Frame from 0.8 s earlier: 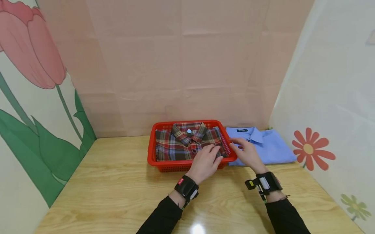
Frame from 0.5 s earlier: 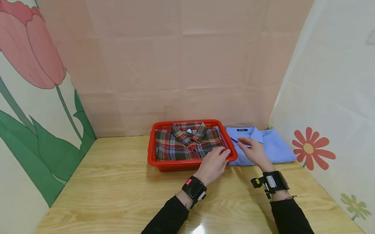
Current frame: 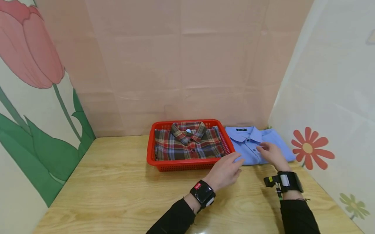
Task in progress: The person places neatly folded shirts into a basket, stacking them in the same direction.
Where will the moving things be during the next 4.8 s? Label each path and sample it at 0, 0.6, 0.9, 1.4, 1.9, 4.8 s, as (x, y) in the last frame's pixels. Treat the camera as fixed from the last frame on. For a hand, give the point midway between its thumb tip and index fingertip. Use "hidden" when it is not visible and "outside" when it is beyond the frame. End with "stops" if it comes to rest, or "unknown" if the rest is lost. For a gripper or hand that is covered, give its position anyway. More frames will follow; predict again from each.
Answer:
light blue folded polo shirt: (259, 146) (259, 146) (259, 146) (259, 146) (261, 151) (274, 157)
left hand: (252, 165) (254, 174) (250, 177) (251, 168) (250, 168) (266, 158)
right hand: (268, 144) (291, 152) (295, 154) (295, 153) (302, 153) unknown

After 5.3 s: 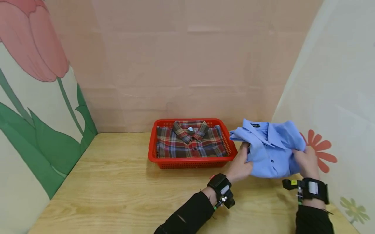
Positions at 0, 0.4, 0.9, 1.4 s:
light blue folded polo shirt: (270, 150) (260, 145) (252, 139) hidden
left hand: (260, 148) (248, 139) (237, 130) unknown

